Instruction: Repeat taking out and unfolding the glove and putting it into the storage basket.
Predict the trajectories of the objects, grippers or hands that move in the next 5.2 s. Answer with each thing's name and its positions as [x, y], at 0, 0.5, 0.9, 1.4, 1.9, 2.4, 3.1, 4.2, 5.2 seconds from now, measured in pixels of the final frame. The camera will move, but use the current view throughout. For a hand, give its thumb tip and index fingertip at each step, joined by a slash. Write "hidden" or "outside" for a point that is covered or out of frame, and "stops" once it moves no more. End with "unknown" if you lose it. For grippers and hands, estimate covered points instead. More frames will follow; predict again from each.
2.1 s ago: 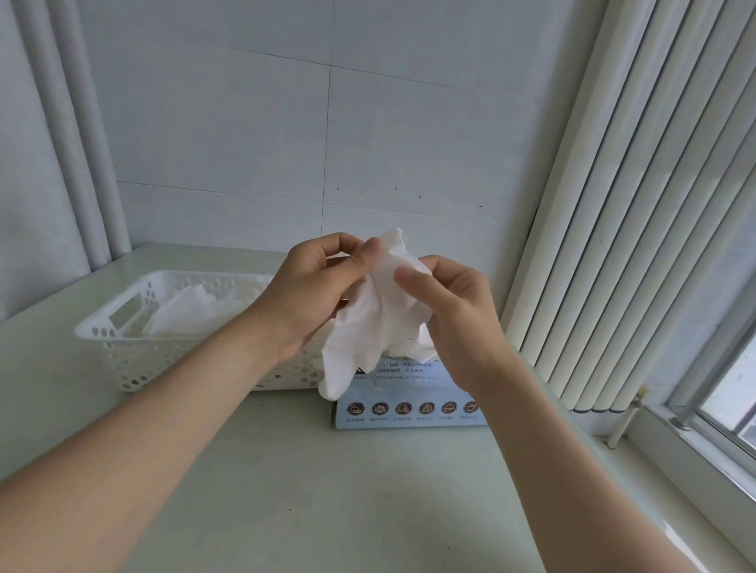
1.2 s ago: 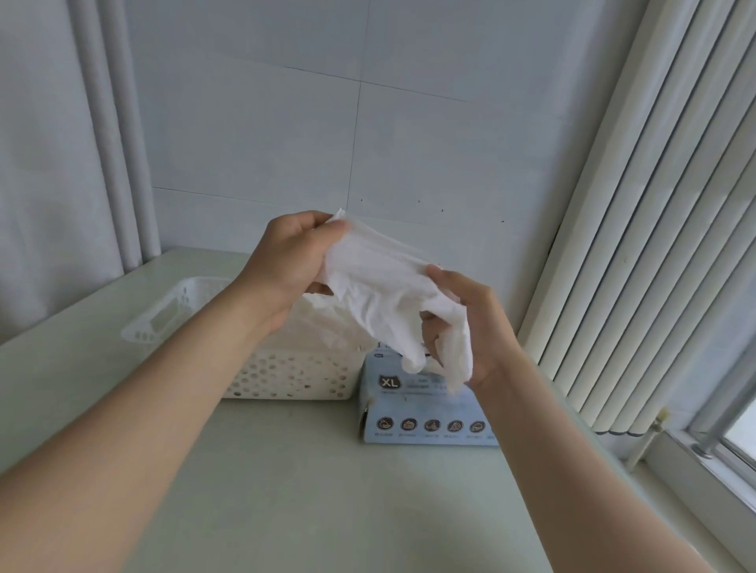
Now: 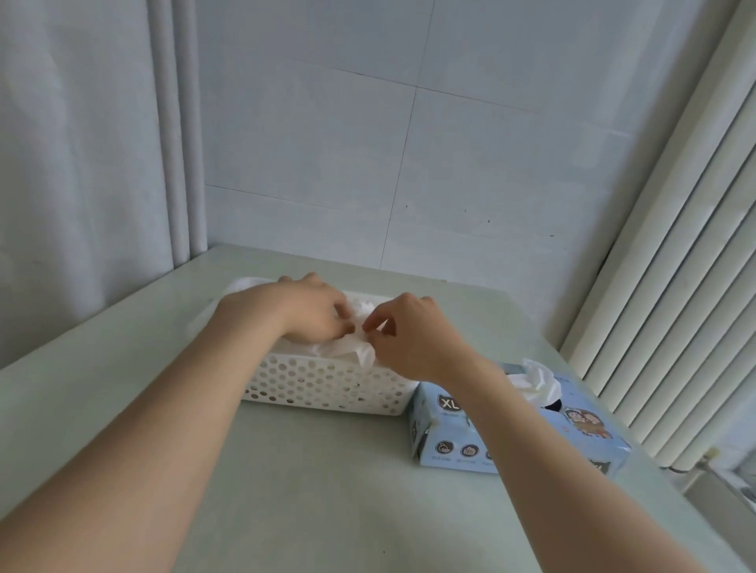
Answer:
white disposable glove: [352, 336] [384, 342] stops
white disposable glove: [534, 382] [534, 382] [499, 385] [521, 356] [528, 352] [470, 413] [500, 412] [473, 357] [462, 320]
left hand: [354, 321]/[353, 311] [401, 302]/[422, 302] [492, 376]/[477, 371] [492, 392]/[474, 368] [523, 352]/[517, 345] [481, 318]/[478, 322] [520, 488]/[500, 405] [500, 290]/[498, 308] [424, 247]/[416, 268]
right hand: [378, 327]/[363, 328] [477, 332]/[444, 314] [537, 374]/[554, 383] [573, 296]/[547, 311] [573, 309]/[546, 311] [519, 343]/[506, 319] [509, 355]/[492, 348] [488, 368]/[487, 382] [510, 309]/[490, 326]

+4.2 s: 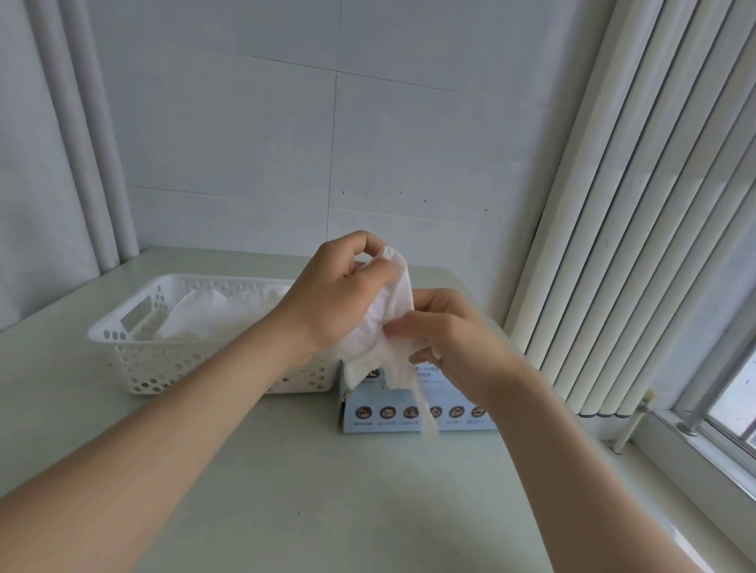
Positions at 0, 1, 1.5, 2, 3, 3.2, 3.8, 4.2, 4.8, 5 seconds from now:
white disposable glove: [380, 325] [371, 292] [279, 283] [258, 314] [279, 314] [264, 306] [249, 314] stops
white disposable glove: hidden hidden hidden hidden hidden hidden hidden hidden [416, 334] [429, 321]
left hand: [393, 257]/[392, 275] [325, 224]/[322, 246] [212, 225]/[208, 243] [222, 289]/[223, 271] [290, 327]/[290, 306] [284, 339]/[302, 332] [334, 280]/[352, 292] [378, 343]/[373, 348] [381, 342]/[365, 345] [384, 341]/[384, 319]
right hand: [388, 332]/[393, 346] [410, 276]/[395, 294] [321, 255]/[331, 271] [303, 263]/[289, 263] [299, 323]/[308, 303] [281, 314]/[302, 340] [397, 293]/[388, 306] [385, 350]/[423, 363] [426, 293]/[430, 315] [443, 272]/[449, 305]

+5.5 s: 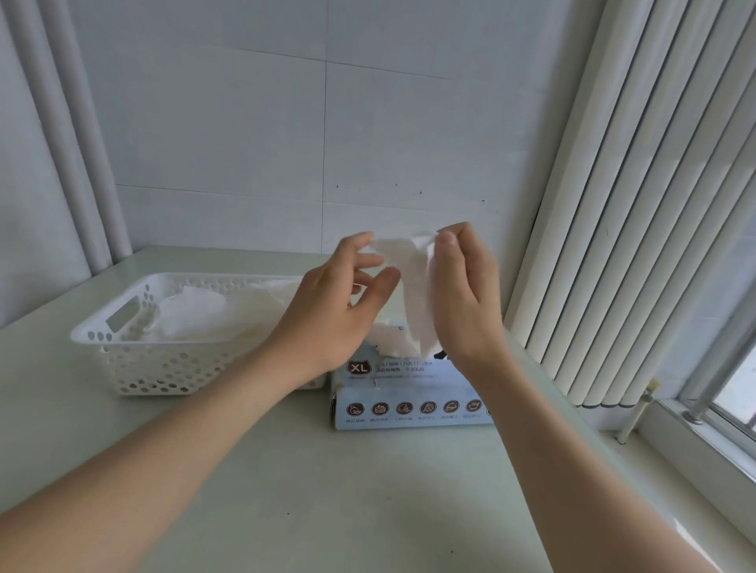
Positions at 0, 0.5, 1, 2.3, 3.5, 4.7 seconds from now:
white disposable glove: [416, 289] [366, 333] [356, 330] [296, 244] [244, 313] [208, 312]
white disposable glove: hidden hidden hidden hidden [415, 340] [380, 333]
left hand: [393, 272]/[378, 236] [365, 240]/[358, 266] [379, 246]/[374, 269] [248, 174]/[245, 216] [254, 314]/[250, 296] [366, 317]/[373, 297]
right hand: [445, 239]/[437, 266] [360, 300]/[378, 269] [367, 293]/[375, 265] [345, 222]/[335, 245] [278, 318]/[279, 326] [378, 326]/[375, 335]

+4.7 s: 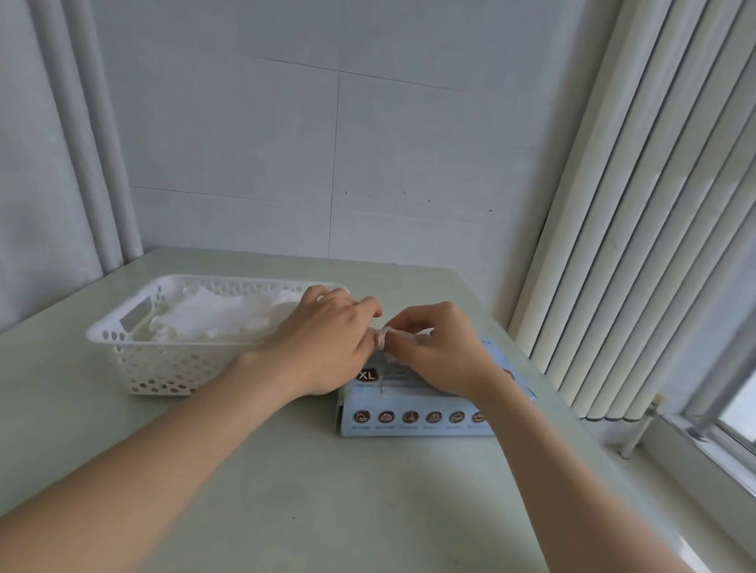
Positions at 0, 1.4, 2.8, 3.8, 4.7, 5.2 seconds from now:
white disposable glove: [387, 340] [390, 323] [375, 309] [237, 265] [249, 312] [219, 316]
left hand: [375, 324]/[382, 305] [386, 285]/[371, 287] [350, 234]/[346, 248] [213, 223]/[189, 236] [284, 317]/[287, 314] [339, 278]/[358, 282]
right hand: [386, 334]/[382, 342] [413, 305]/[401, 304] [425, 289]/[406, 280] [320, 239]/[309, 236] [315, 319]/[302, 326] [409, 292]/[384, 289]

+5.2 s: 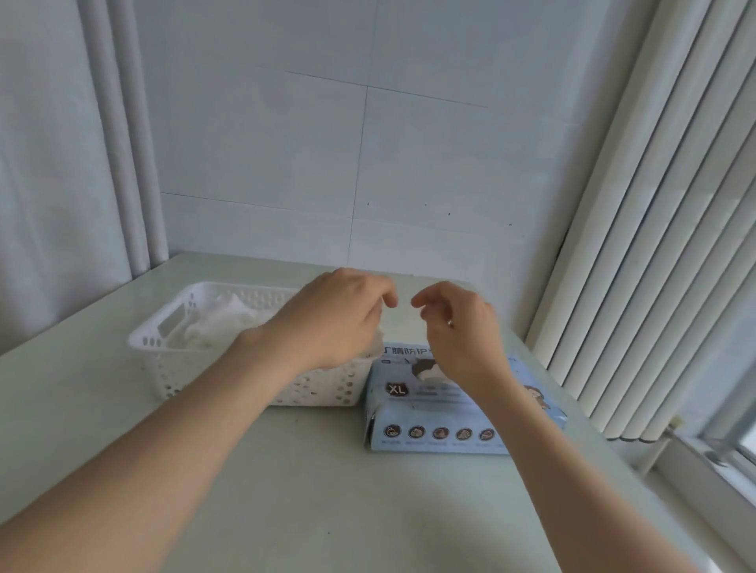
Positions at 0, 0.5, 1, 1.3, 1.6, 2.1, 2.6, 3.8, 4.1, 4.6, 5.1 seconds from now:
white disposable glove: [435, 373] [456, 368] [470, 340] [455, 343] [436, 333] [447, 320] [421, 325] [365, 291] [309, 303] [280, 323] [305, 331]
left hand: [375, 293]/[393, 297] [415, 364]/[416, 365] [433, 314]/[437, 295] [439, 295]/[436, 295] [418, 278]/[406, 292] [433, 305]/[421, 269] [392, 252]/[390, 272] [296, 228]/[319, 222] [239, 258]/[265, 242] [241, 279]/[262, 285] [308, 332]/[309, 313]
right hand: [442, 308]/[418, 305] [450, 332]/[451, 344] [491, 274]/[465, 281] [459, 283]/[450, 274] [444, 323]/[431, 321] [478, 283]/[459, 278] [436, 328]/[438, 326] [383, 258]/[386, 261] [320, 263]/[336, 259] [309, 270]/[304, 276] [313, 339]/[310, 328]

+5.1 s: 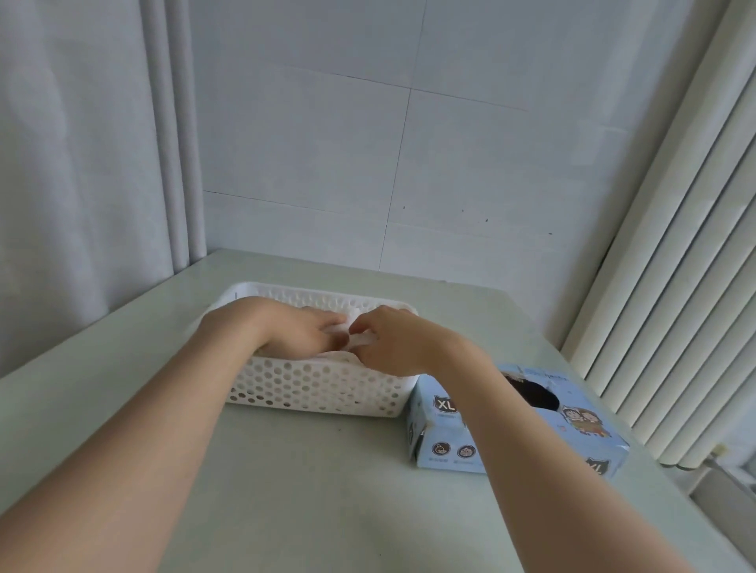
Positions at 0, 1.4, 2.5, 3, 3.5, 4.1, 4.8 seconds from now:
white disposable glove: [350, 338] [367, 352] stops
white disposable glove: hidden hidden [521, 348] [516, 349] [502, 359] [495, 345] [468, 290]
left hand: [351, 338]/[349, 318] [500, 454]/[447, 376] [523, 388]/[478, 352] [524, 347]/[523, 321] [502, 308]/[498, 311] [510, 299]/[502, 321] [411, 215]/[415, 244]
right hand: [356, 346]/[351, 333] [477, 395]/[518, 406] [562, 302]/[545, 302] [506, 327]/[513, 313] [526, 314]/[501, 335] [520, 319]/[503, 320] [523, 278]/[555, 310]

